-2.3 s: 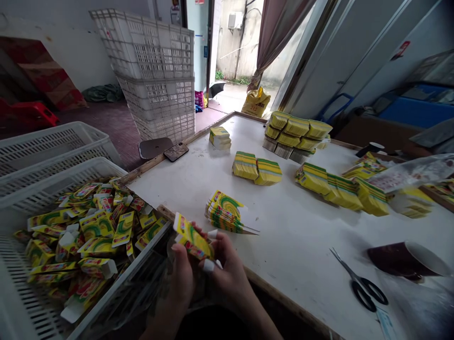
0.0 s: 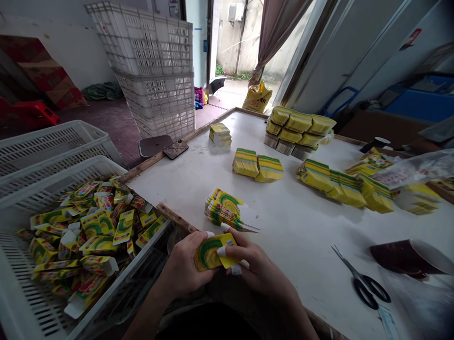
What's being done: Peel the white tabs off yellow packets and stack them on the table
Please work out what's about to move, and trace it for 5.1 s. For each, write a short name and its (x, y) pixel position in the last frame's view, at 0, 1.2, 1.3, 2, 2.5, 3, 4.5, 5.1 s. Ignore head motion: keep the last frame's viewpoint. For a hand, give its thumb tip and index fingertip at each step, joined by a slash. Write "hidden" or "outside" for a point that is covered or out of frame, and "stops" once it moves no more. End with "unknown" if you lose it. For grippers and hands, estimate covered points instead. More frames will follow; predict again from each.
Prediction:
yellow and green paper packet: (216, 252) (215, 247) (213, 246) (164, 217) (127, 213) stops
yellow and green paper packet: (226, 203) (226, 203) (226, 203) (226, 203) (222, 203) (189, 236) (221, 247) (217, 250)
left hand: (214, 266)/(213, 240) (208, 258)/(210, 238) (209, 255)/(209, 237) (175, 226)/(169, 217) (172, 223)/(176, 216) unknown
right hand: (227, 264)/(216, 255) (214, 244)/(214, 229) (210, 252)/(215, 221) (232, 224)/(237, 207) (237, 220)/(236, 205) (192, 270)/(202, 238) (225, 249)/(221, 223) (227, 261)/(218, 251)

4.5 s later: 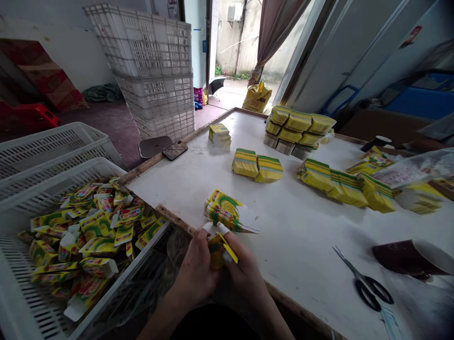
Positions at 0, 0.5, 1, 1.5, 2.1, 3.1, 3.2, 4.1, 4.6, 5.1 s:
yellow and green paper packet: (221, 248) (216, 251) (209, 246) (214, 249) (101, 190) hidden hidden hidden hidden hidden
yellow and green paper packet: (225, 204) (225, 204) (225, 204) (225, 204) (223, 205) (211, 236) (213, 234) (205, 239) (207, 236) (217, 246)
left hand: (214, 260)/(212, 228) (215, 264)/(213, 239) (208, 261)/(206, 234) (218, 264)/(213, 239) (153, 217)/(154, 214) (195, 226)/(198, 230) (198, 228)/(201, 227) (203, 234)/(208, 230) (194, 228)/(197, 223) (217, 268)/(216, 233)
right hand: (224, 250)/(220, 224) (227, 263)/(218, 252) (221, 258)/(214, 244) (218, 263)/(218, 229) (240, 219)/(236, 206) (219, 247)/(215, 248) (222, 243)/(217, 245) (214, 250)/(211, 243) (220, 248)/(220, 252) (234, 250)/(240, 227)

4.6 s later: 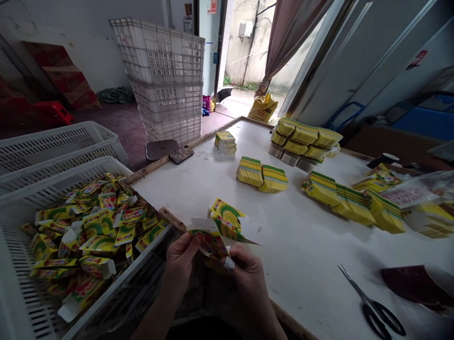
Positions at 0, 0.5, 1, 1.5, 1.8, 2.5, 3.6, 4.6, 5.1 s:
yellow and green paper packet: (210, 244) (220, 255) (228, 264) (218, 256) (221, 259) (213, 248) (118, 197) (77, 209) (77, 209)
yellow and green paper packet: (228, 213) (228, 213) (228, 213) (228, 213) (228, 213) (228, 213) (228, 213) (225, 215) (196, 241)
left hand: (198, 234)/(201, 229) (219, 278)/(219, 241) (223, 285)/(226, 261) (216, 268)/(216, 245) (219, 272)/(219, 246) (214, 263)/(209, 238) (124, 213)/(126, 209) (199, 236)/(202, 230) unknown
right hand: (223, 257)/(222, 261) (237, 260)/(244, 237) (230, 260)/(214, 240) (227, 265)/(219, 241) (229, 273)/(222, 256) (225, 250)/(223, 225) (240, 229)/(241, 217) (236, 235)/(238, 218) (200, 271)/(208, 245)

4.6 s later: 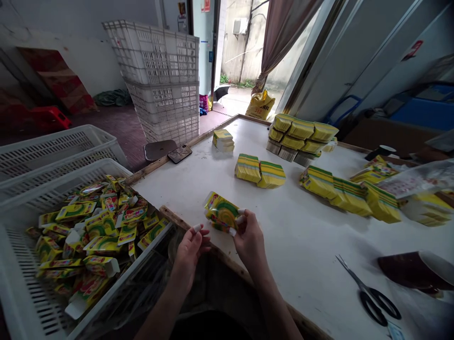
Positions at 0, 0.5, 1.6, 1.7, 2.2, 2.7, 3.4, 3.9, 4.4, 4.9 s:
yellow and green paper packet: (223, 211) (195, 236) (204, 245) (206, 246) (222, 248) (225, 257) (215, 254) (169, 226) (117, 193) hidden
yellow and green paper packet: hidden (228, 209) (228, 209) (228, 209) (228, 209) (228, 209) (228, 209) (228, 209) (226, 209) (189, 237)
right hand: (235, 229)/(236, 213) (200, 264)/(208, 240) (219, 255)/(211, 256) (226, 254)/(214, 256) (234, 248)/(238, 223) unknown

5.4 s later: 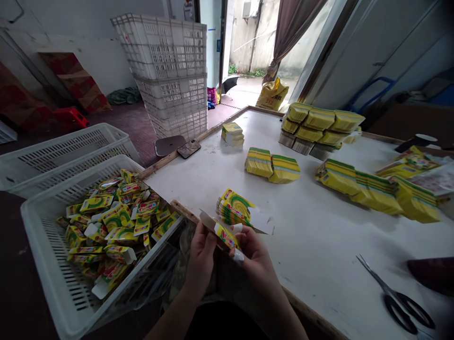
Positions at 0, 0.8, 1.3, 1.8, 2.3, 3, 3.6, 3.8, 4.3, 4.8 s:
yellow and green paper packet: (221, 232) (223, 231) (227, 244) (239, 246) (230, 252) (229, 249) (229, 244) (229, 247) (178, 200) (111, 199)
left hand: (210, 230)/(214, 223) (214, 231)/(219, 234) (212, 245)/(212, 212) (236, 268)/(231, 229) (231, 269)/(237, 239) (229, 264)/(227, 239) (228, 262)/(226, 235) (226, 262)/(226, 237) (180, 217)/(174, 210) (187, 216)/(186, 213)
right hand: (224, 251)/(227, 233) (230, 244)/(233, 248) (249, 244)/(236, 242) (246, 239)/(237, 222) unknown

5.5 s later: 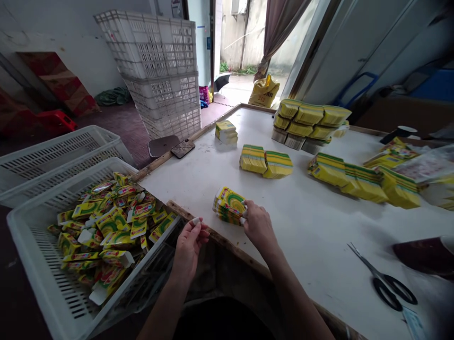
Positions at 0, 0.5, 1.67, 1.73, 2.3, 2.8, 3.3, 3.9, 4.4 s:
yellow and green paper packet: (233, 201) (234, 201) (219, 210) (212, 217) (202, 233) (205, 227) (212, 227) (227, 231) (225, 233)
left hand: (202, 222)/(202, 219) (208, 222)/(207, 219) (217, 222)/(218, 218) (216, 219)/(216, 215) unknown
right hand: (250, 220)/(243, 205) (247, 218)/(244, 204) (243, 226)/(235, 211) (238, 231)/(231, 217) (217, 240)/(224, 232) (218, 245)/(224, 236) (212, 254)/(221, 234) (237, 234)/(237, 240) (237, 238)/(230, 237)

